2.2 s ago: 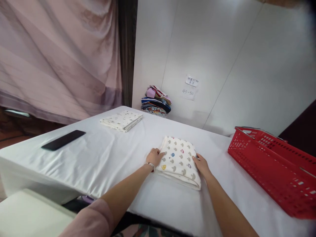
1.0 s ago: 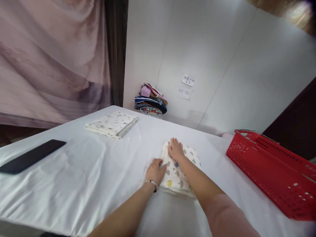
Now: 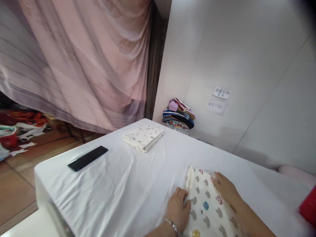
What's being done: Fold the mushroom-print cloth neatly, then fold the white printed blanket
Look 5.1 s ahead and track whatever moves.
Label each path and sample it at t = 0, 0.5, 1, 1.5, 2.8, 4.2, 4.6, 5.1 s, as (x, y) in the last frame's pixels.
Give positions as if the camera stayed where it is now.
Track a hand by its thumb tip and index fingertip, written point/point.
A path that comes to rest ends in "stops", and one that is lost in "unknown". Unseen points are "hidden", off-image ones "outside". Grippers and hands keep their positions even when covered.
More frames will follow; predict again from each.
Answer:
mushroom-print cloth: (207, 204) (215, 215) (218, 213) (219, 214) (217, 211) (223, 214) (223, 216) (224, 218)
left hand: (187, 203)/(189, 200) (188, 199)/(186, 189) (192, 204)/(190, 192) (197, 185)/(192, 186) (193, 204)/(188, 188) outside outside (201, 222)/(201, 227)
right hand: (211, 179)/(212, 174) (233, 209)/(245, 204) (240, 213)/(247, 204) (242, 215)/(246, 205) (246, 223)/(245, 204) outside outside outside

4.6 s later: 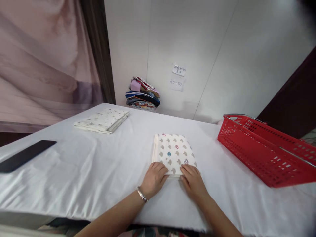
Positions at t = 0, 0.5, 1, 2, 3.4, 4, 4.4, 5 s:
left hand: (168, 175)/(168, 174) (160, 162)/(161, 165) (160, 139)/(157, 142) (162, 135)/(161, 136) (163, 156)/(164, 150) (167, 167)/(171, 157) (163, 157)/(165, 152) (161, 156)/(161, 149)
right hand: (184, 177)/(179, 168) (174, 179)/(170, 167) (174, 180)/(169, 167) (175, 178)/(168, 168) (180, 174)/(177, 162) (184, 157)/(187, 148) (185, 159)/(187, 152) (163, 143)/(166, 136)

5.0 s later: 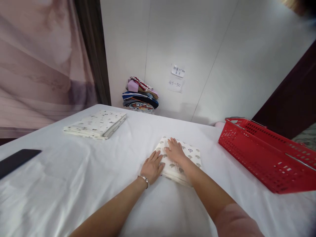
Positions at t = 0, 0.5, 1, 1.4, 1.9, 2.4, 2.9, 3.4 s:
mushroom-print cloth: (179, 161) (179, 161) (176, 160) (177, 163) (181, 169) (181, 170) (180, 170) (170, 169)
left hand: (163, 164)/(163, 156) (163, 164)/(163, 156) (161, 161)/(156, 150) (157, 161)/(154, 150) (157, 156)/(151, 148) (163, 162)/(153, 155) (163, 161)/(155, 153) (164, 167)/(158, 150)
right hand: (165, 149)/(167, 141) (165, 151)/(166, 144) (189, 155)/(188, 150) (182, 148)/(184, 144) (193, 161)/(197, 168) (189, 158)/(190, 162) (187, 159)/(189, 151) (163, 174)/(170, 152)

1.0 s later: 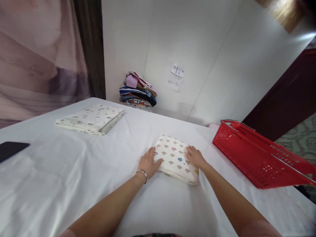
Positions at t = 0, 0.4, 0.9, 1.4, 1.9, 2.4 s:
mushroom-print cloth: (174, 158) (175, 160) (179, 167) (179, 168) (178, 168) (170, 166)
left hand: (160, 159)/(155, 148) (156, 158)/(153, 148) (157, 153)/(150, 145) (163, 159)/(152, 153) (163, 158)/(154, 151) (165, 164)/(158, 148)
right hand: (187, 154)/(185, 149) (179, 147)/(181, 142) (190, 159)/(193, 166) (187, 156)/(187, 160) (185, 157)/(187, 150) (163, 171)/(170, 150)

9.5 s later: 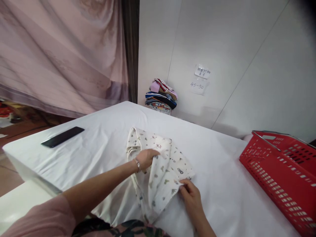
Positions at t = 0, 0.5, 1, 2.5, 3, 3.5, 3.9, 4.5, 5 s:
white printed blanket: (158, 171) (165, 165) (167, 165) (168, 174) (181, 187) (170, 140) (168, 146) (176, 155) (179, 164)
left hand: (157, 156)/(161, 156) (167, 121)/(165, 116) (165, 162)/(163, 161) (141, 185)/(145, 174) (106, 139)/(109, 139) (145, 83)/(146, 85) (153, 129)/(152, 125) (139, 142)/(138, 143) (149, 150)/(147, 147)
right hand: (182, 187)/(181, 184) (225, 178)/(219, 173) (199, 177)/(200, 170) (213, 186)/(210, 181) unknown

